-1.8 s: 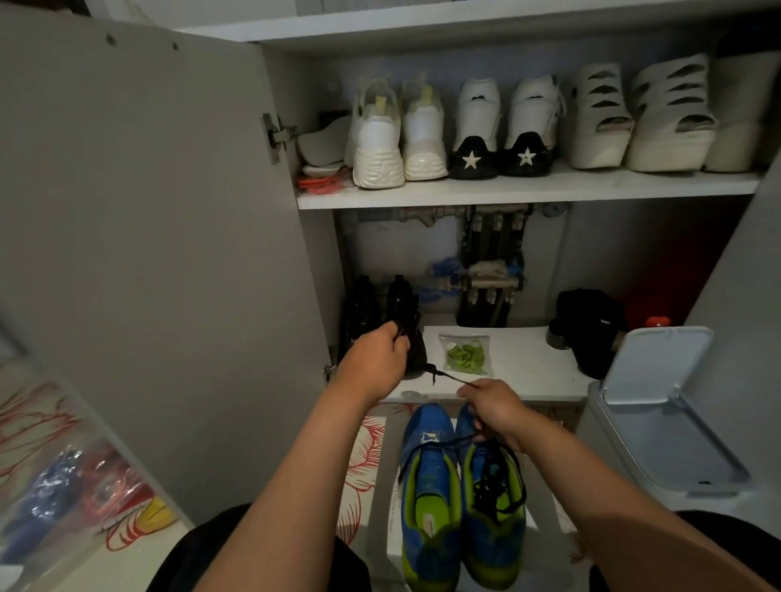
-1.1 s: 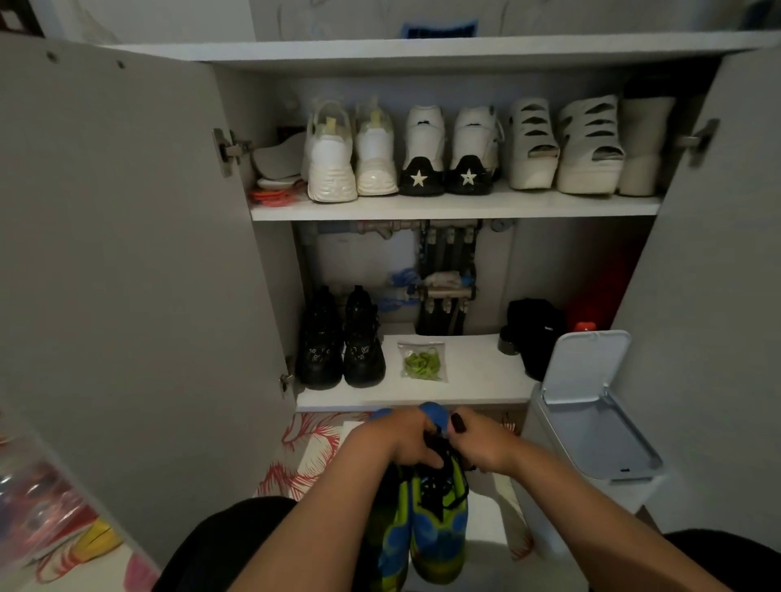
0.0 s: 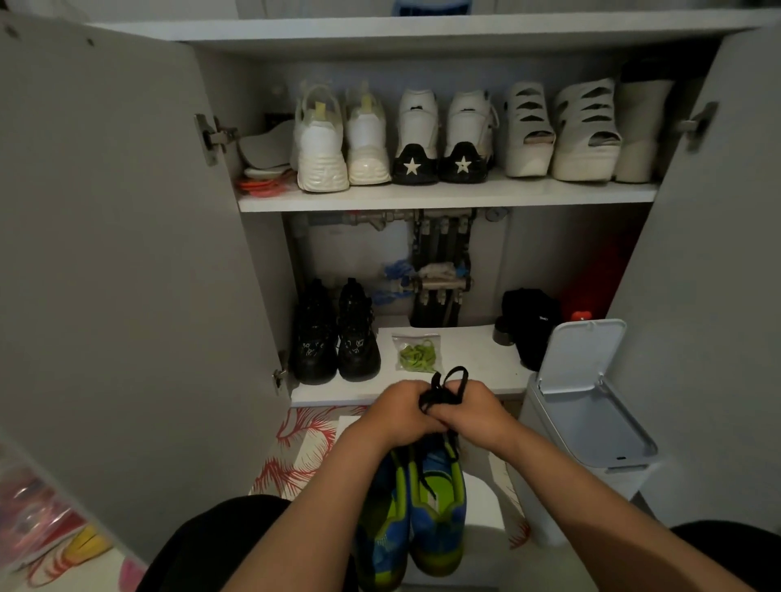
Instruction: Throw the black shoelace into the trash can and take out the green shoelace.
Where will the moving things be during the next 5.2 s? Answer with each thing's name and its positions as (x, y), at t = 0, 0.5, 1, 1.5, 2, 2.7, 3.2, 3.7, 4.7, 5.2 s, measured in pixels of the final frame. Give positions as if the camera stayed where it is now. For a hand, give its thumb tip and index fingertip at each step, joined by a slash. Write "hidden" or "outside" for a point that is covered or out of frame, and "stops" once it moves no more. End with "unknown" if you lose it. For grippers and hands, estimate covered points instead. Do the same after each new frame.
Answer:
black shoelace bunch: (442, 397) (479, 374) (573, 361) (611, 409) hidden hidden hidden hidden hidden hidden
small clear plastic bag: (417, 354) (417, 354) (417, 354) (417, 354) (417, 354) (417, 354) (415, 354) (410, 328) (418, 412) (402, 396)
green shoelace: (417, 356) (417, 356) (417, 356) (417, 356) (417, 356) (417, 356) (415, 358) (412, 335) (415, 423) (403, 417)
left hand: (445, 428)/(440, 410) (474, 366)/(485, 372) (546, 361)/(541, 368) (617, 428)/(599, 412) (556, 395)/(548, 387) (407, 364)/(402, 347) (415, 358)/(406, 349) (409, 324)/(405, 324) (390, 393)/(412, 391) (408, 368)/(401, 377)
right hand: (426, 410)/(430, 410) (455, 427)/(451, 418) (585, 364)/(575, 365) (619, 421)/(614, 418) (570, 393)/(563, 381) (440, 367)/(434, 354) (421, 367)/(421, 360) (423, 343)/(414, 331) (435, 391)/(431, 395) (406, 382)/(399, 382)

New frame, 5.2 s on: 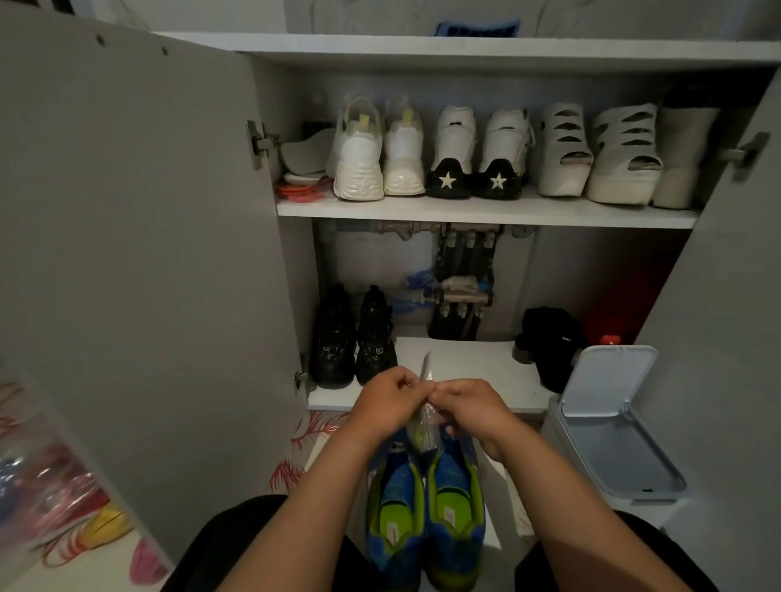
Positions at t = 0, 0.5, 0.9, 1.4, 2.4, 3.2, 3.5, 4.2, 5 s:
small clear plastic bag: (425, 409) (421, 422) (424, 408) (422, 419) (427, 383) (398, 388) (390, 390) (430, 399) (614, 434)
green shoelace: (423, 430) (419, 438) (423, 425) (424, 436) (419, 390) (443, 384) (458, 429) (455, 470) (455, 470)
left hand: (434, 381)/(426, 389) (412, 388)/(415, 399) (400, 376)/(399, 394) (411, 386)/(409, 402) (410, 373)/(401, 373) (364, 386)/(368, 361) (359, 369)/(367, 354) (414, 350)/(430, 344) (611, 432)/(596, 407)
right hand: (430, 395)/(423, 395) (411, 410)/(415, 408) (433, 384)/(437, 392) (428, 404)/(417, 397) (434, 394)/(432, 374) (441, 385)/(443, 380) (461, 419)/(460, 418) (449, 422)/(456, 378) (660, 424)/(658, 430)

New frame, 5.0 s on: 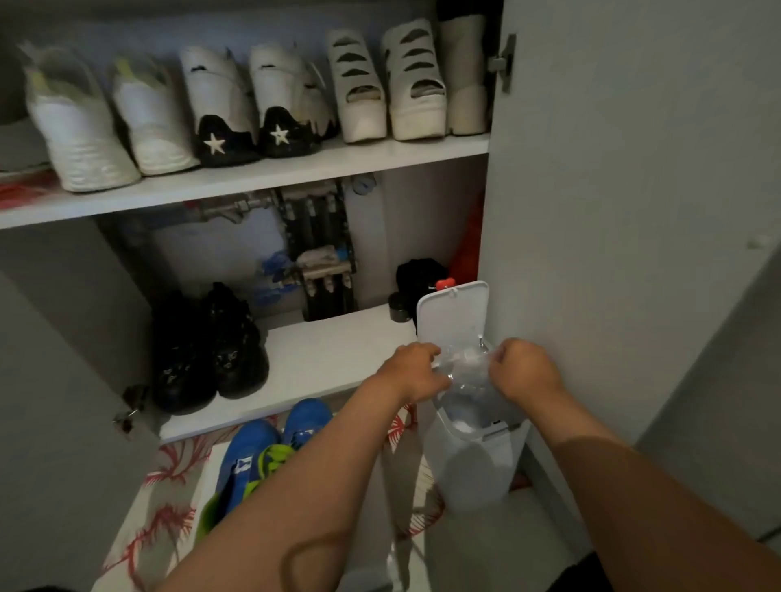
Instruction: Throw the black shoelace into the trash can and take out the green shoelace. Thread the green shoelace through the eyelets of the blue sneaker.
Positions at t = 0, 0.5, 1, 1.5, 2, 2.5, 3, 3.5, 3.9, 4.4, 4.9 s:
green shoelace: (271, 465) (271, 465) (271, 465) (263, 511) (255, 505) (205, 410) (211, 420) (226, 404) (163, 403) (206, 390) (190, 383)
left hand: (452, 379)/(442, 356) (445, 391)/(445, 369) (289, 414)/(296, 405) (260, 495)/(262, 463) (230, 469)/(224, 484) (169, 375)/(176, 386) (167, 372)/(162, 384) (253, 415)/(260, 439) (142, 358)/(158, 377) (223, 392)/(231, 414) (218, 387)/(228, 405)
right hand: (496, 357)/(499, 362) (463, 378)/(459, 367) (315, 418)/(313, 417) (271, 475)/(279, 463) (276, 446)/(273, 442) (239, 430)/(231, 444) (275, 387)/(249, 396) (245, 379)/(237, 343) (228, 442)/(226, 439) (251, 353)/(255, 393) (253, 379)/(248, 363)

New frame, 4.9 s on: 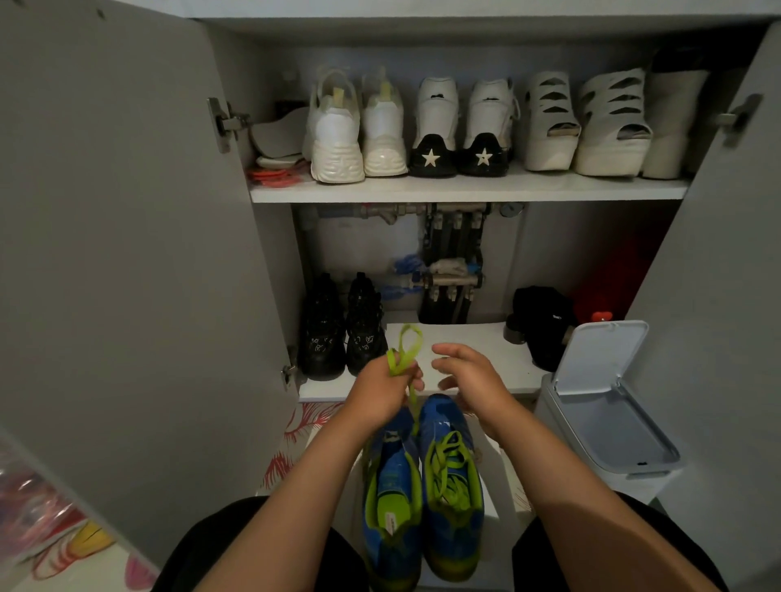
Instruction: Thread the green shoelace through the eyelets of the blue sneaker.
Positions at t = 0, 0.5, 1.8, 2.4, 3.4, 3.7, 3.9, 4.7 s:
green shoelace: (404, 354) (390, 358) (424, 401) (424, 388) (394, 399) (405, 404) (404, 405) hidden
green shoelace: (451, 466) (451, 482) (451, 490) stops
left hand: (413, 363)/(422, 380) (419, 366)/(422, 383) (423, 381)/(413, 391) (419, 395)/(419, 400) (390, 395)/(390, 410) (401, 388)/(388, 401) (399, 392)/(393, 406) (395, 435)/(392, 434)
right hand: (437, 363)/(430, 348) (443, 457)/(450, 450) (448, 400)/(440, 397) (423, 374)/(412, 382) (400, 400)/(388, 382) (396, 392)/(395, 394) (398, 395)/(397, 399) (415, 423)/(422, 423)

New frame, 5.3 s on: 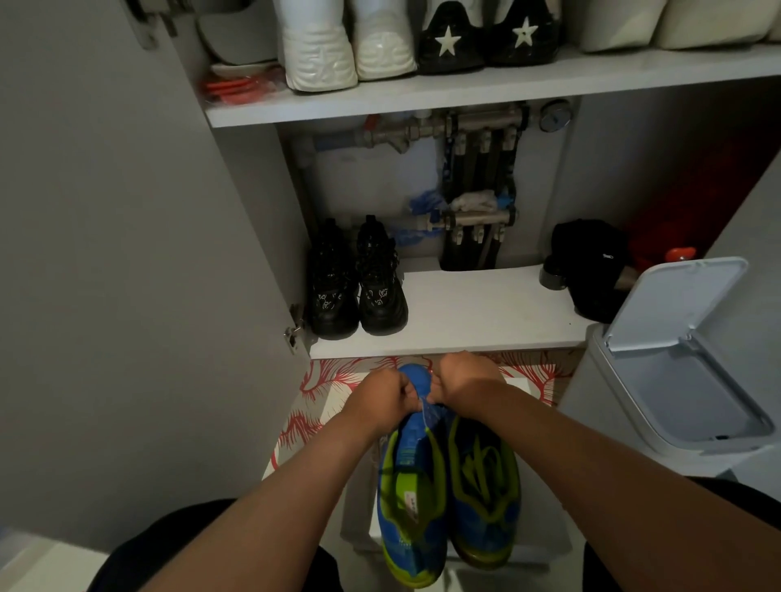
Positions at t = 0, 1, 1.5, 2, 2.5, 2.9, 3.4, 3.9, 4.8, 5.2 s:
green shoelace: hidden hidden (356, 368) (355, 355) (362, 346) (368, 360) (348, 384) (349, 350) (343, 321) (362, 307)
left hand: (416, 401)/(412, 404) (377, 395)/(380, 389) (316, 347)/(318, 352) (328, 336)/(329, 342) (395, 386)/(384, 402) (361, 345)/(372, 356) (329, 323)/(337, 337) (313, 313)/(308, 324) (327, 271)/(348, 260) (287, 281)/(305, 277)
right hand: (428, 395)/(438, 391) (404, 409)/(412, 383) (405, 412)/(379, 377) (365, 372)/(371, 388) (357, 344)/(345, 343) (403, 399)/(381, 370) (416, 415)/(412, 399) (418, 418)/(416, 403) (352, 358)/(339, 360) (417, 307)/(412, 326)

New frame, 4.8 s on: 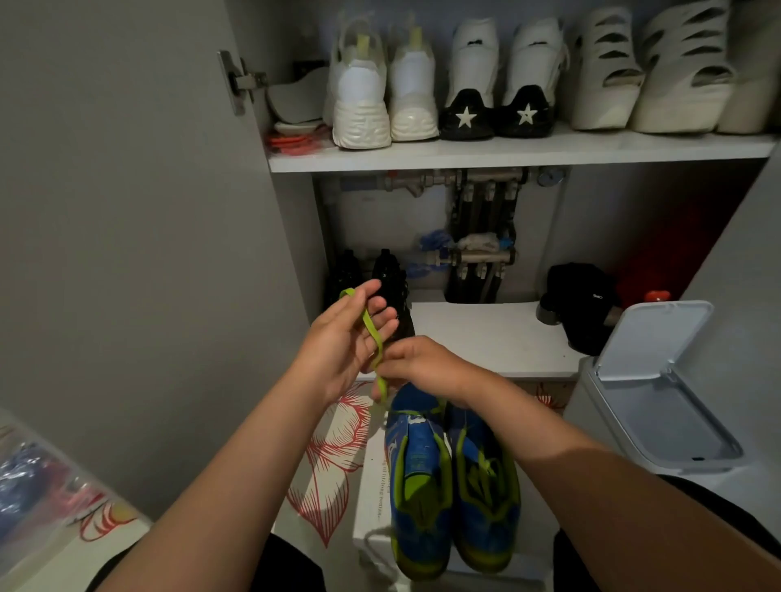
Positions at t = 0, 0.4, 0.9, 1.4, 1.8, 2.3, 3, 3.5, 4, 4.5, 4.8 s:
green shoelace: (373, 336) (388, 325) (418, 387) (432, 406) (422, 413) (430, 413) hidden hidden hidden hidden (395, 402)
left hand: (363, 293)/(381, 284) (328, 300)/(341, 298) (410, 354)/(429, 352) (395, 383)/(401, 392) (406, 386)/(399, 388) (398, 390)/(400, 388) (396, 416)/(393, 429) (393, 414)/(392, 429) (390, 420)/(396, 433) (387, 427)/(394, 420) (369, 395)/(377, 387)
right hand: (378, 368)/(366, 370) (434, 328)/(429, 344) (425, 377)/(407, 352) (443, 384)/(439, 390) (417, 383)/(407, 394) (419, 392)/(418, 402) (422, 406)/(424, 400) (422, 412)/(421, 403) (422, 405)/(423, 396) (414, 414)/(415, 417) (415, 408)/(399, 402)

